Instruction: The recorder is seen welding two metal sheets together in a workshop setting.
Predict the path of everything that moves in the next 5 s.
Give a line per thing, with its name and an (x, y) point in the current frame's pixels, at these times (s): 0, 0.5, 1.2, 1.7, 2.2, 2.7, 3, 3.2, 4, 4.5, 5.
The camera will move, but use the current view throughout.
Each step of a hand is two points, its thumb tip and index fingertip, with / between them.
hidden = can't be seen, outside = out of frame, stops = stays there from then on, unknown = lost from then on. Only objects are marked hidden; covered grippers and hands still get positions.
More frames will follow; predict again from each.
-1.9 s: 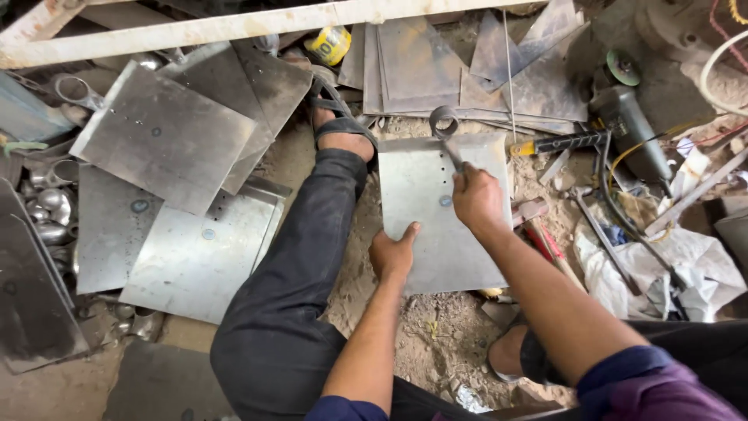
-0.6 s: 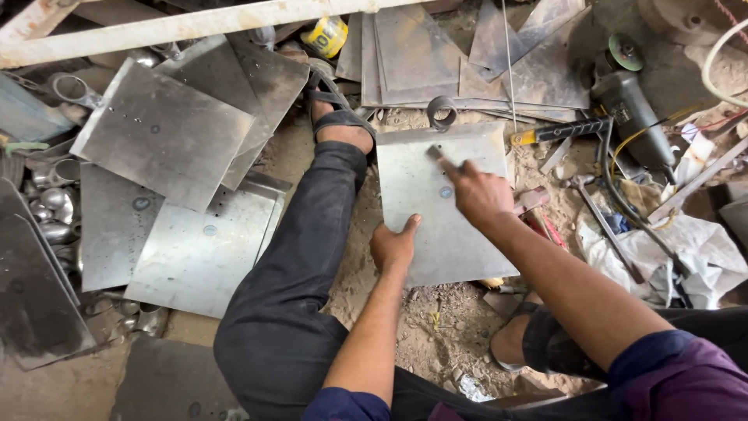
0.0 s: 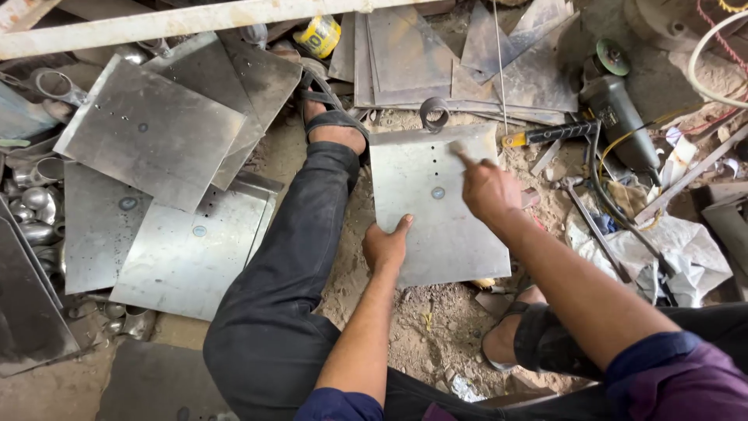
small metal-handled ball-peen hammer: (594, 227) (594, 227) (594, 227) (594, 227) (599, 215) (599, 218) (586, 203) (532, 178) (451, 190) (454, 181) (459, 172)
flat steel chisel: (463, 158) (449, 196) (445, 177) (558, 207) (557, 230) stops
right hand: (468, 175)/(462, 163) (463, 211)/(457, 184) (460, 196)/(442, 170) (557, 224)/(564, 200) (600, 231)/(606, 229) (600, 241)/(613, 230) (574, 204)/(582, 216) (532, 191)/(529, 205) (467, 198)/(478, 216) (470, 194)/(480, 215) (474, 188)/(483, 212)

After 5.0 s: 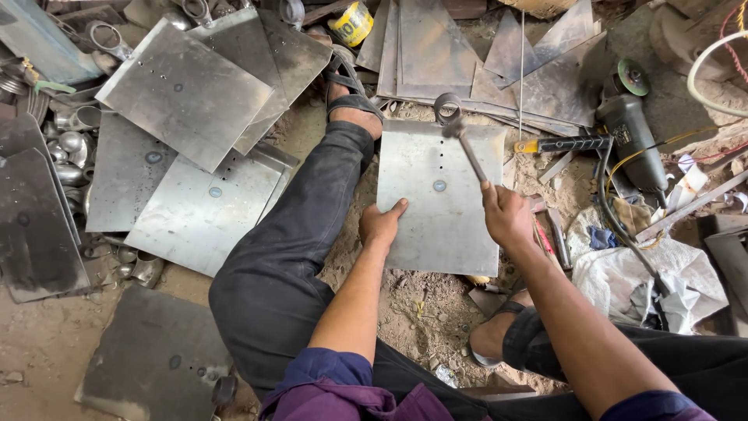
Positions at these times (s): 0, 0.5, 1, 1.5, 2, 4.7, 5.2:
small metal-handled ball-peen hammer: (470, 153) (461, 179) (462, 173) (457, 168) (461, 173) (497, 156) (497, 156)
left hand: (405, 204)/(396, 207) (407, 205)/(398, 208) (407, 205)/(396, 209) (404, 202)/(397, 206) (402, 203)/(392, 208) (359, 99)/(348, 92) (404, 95)/(397, 76)
right hand: (484, 182)/(490, 208) (470, 199)/(479, 217) (471, 195)/(483, 213) (476, 188)/(480, 181) (476, 193)/(481, 173) unknown

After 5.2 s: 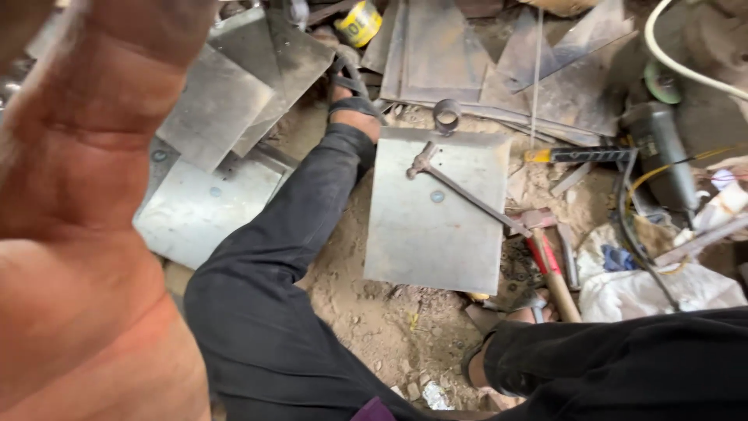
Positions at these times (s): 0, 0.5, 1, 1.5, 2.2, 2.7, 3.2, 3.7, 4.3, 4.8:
small metal-handled ball-peen hammer: (462, 192) (462, 192) (462, 192) (462, 192) (462, 192) (462, 192) (437, 180) (424, 184) (428, 167) (437, 154)
left hand: (378, 96)/(370, 75) (381, 227)/(335, 147) (379, 152)/(346, 124) (367, 94)/(339, 62) (360, 97)/(328, 59) (361, 132)/(334, 111) (377, 211)/(360, 211) (371, 213)/(372, 217) stops

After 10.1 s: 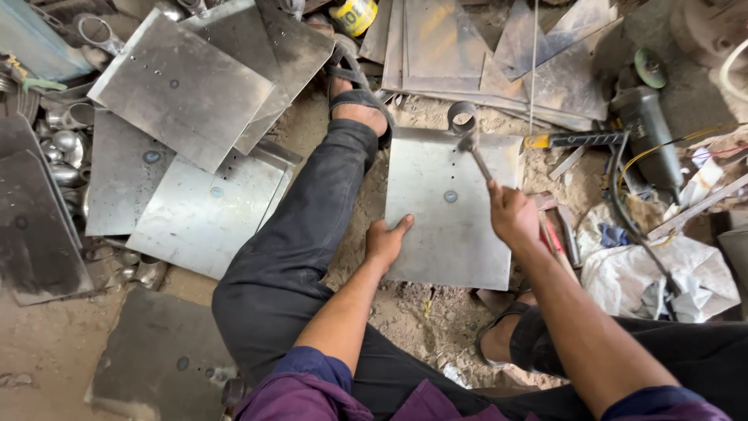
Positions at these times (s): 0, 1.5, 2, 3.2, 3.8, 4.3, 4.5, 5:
small metal-handled ball-peen hammer: (480, 164) (483, 155) (481, 161) (491, 149) (479, 176) (496, 163) (501, 168) (483, 177)
right hand: (490, 179)/(497, 203) (487, 180)/(494, 199) (487, 181)/(495, 200) (501, 178)/(499, 202) (493, 186)/(499, 202) (500, 182)/(504, 204) (504, 186)/(503, 207) (488, 194)/(493, 213)

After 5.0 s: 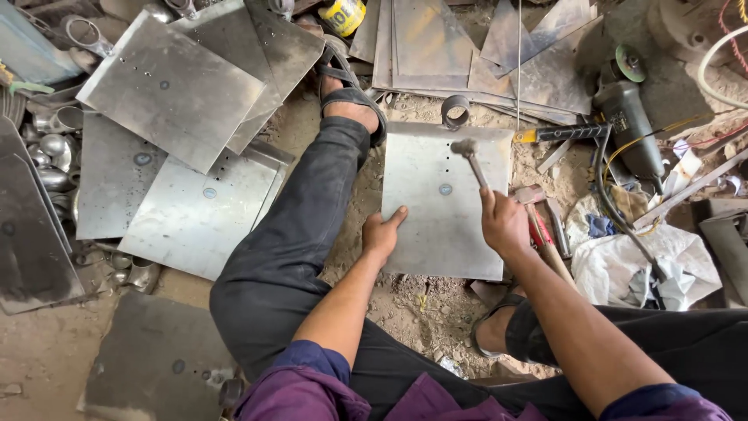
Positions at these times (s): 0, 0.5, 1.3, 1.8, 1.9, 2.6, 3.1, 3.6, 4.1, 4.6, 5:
small metal-handled ball-peen hammer: (477, 170) (463, 175) (469, 173) (465, 168) (469, 147) (464, 169) (492, 153) (489, 146) (472, 167) (483, 156) (479, 150)
right hand: (482, 186)/(487, 206) (471, 190)/(478, 212) (480, 189)/(491, 213) (476, 180)/(483, 208) (481, 171)/(487, 200) (477, 181)/(477, 207) (491, 170)/(488, 199) (494, 171)/(494, 195) (489, 181)/(490, 199) stops

